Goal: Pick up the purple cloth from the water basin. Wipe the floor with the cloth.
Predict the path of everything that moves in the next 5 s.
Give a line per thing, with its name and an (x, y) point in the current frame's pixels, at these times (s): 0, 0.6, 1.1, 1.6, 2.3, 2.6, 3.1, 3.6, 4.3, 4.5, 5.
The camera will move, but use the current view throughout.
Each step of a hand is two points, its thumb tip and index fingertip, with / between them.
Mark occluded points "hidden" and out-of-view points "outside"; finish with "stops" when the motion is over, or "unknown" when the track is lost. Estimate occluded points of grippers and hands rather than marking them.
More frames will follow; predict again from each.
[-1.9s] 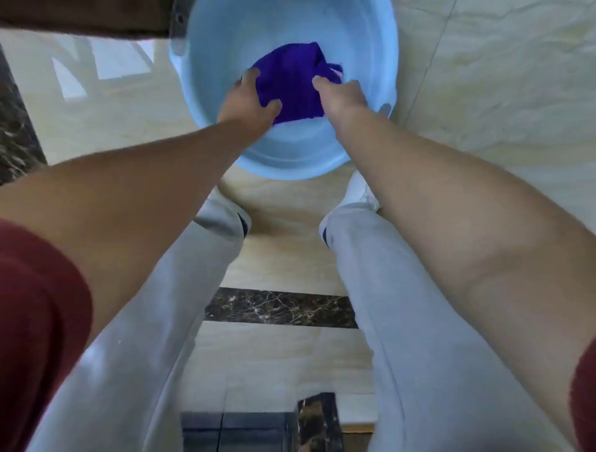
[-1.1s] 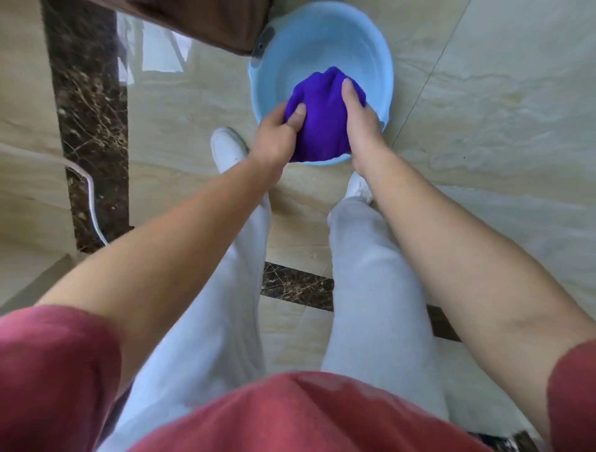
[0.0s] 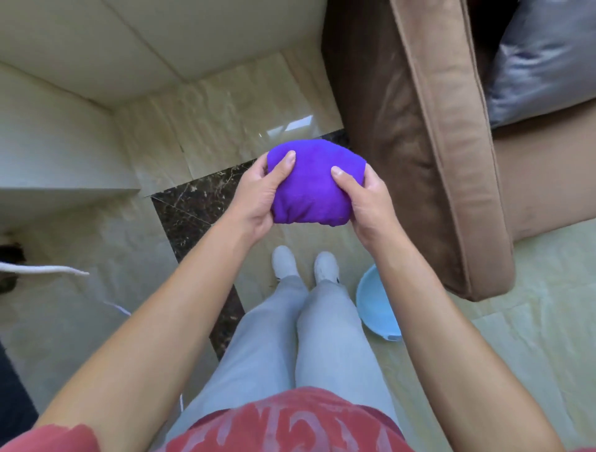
purple cloth: (314, 183) (275, 80) (276, 81) (278, 73) (216, 92) (251, 73) (216, 90) (162, 108) (137, 148) (129, 128) (138, 158)
left hand: (295, 161)/(295, 155) (262, 76)/(251, 64) (265, 82)/(260, 70) (237, 119)/(226, 109) (214, 150)/(204, 141) (203, 147)/(186, 138) (200, 158)/(177, 152) (188, 180)/(165, 190) (189, 189)/(165, 189) (185, 212)/(160, 220) (186, 214)/(159, 221)
right hand: (331, 171)/(335, 164) (284, 67)/(290, 63) (283, 72)/(287, 66) (270, 90)/(269, 78) (212, 109)/(206, 97) (251, 90)/(247, 75) (211, 105)/(207, 90) (165, 124)/(154, 111) (153, 153)/(138, 155) (143, 139)/(126, 134) (150, 169)/(134, 163)

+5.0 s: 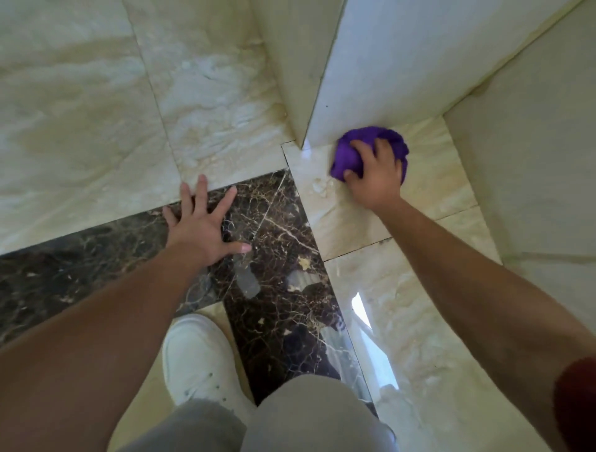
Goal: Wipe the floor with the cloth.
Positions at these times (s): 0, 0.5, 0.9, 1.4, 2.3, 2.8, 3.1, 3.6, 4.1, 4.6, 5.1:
purple cloth: (369, 156) (347, 161) (266, 173) (257, 131) (214, 15) outside outside outside outside outside (223, 45)
left hand: (251, 248)/(233, 186) (241, 249)/(231, 188) (236, 246)/(229, 188) (178, 155)/(160, 119) (140, 41)/(111, 18) (116, 20)/outside (102, 11)/outside (102, 6)/outside (103, 7)/outside (108, 15)/outside (63, 73)/(64, 71)
right hand: (345, 176)/(356, 146) (332, 184)/(334, 152) (254, 198)/(245, 163) (245, 154)/(239, 122) (198, 40)/(197, 8) outside outside outside outside outside (211, 75)/(206, 45)

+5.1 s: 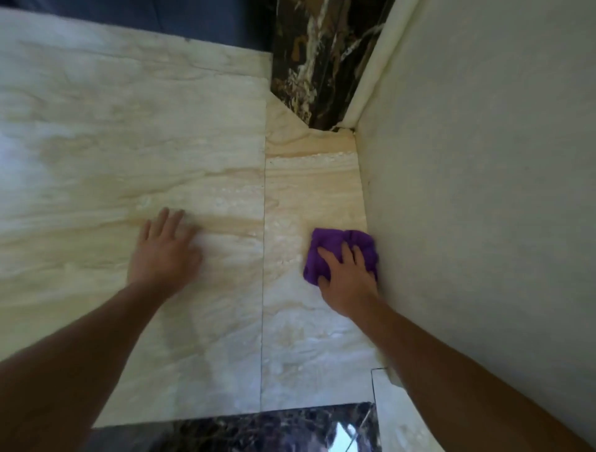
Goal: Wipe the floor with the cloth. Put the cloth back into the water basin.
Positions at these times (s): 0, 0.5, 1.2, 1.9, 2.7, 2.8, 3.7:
purple cloth: (340, 255) (361, 405) hidden hidden hidden hidden hidden
left hand: (197, 251)/(193, 236) (278, 393)/(262, 354) unknown
right hand: (321, 277)/(323, 247) (365, 405)/(348, 381) unknown

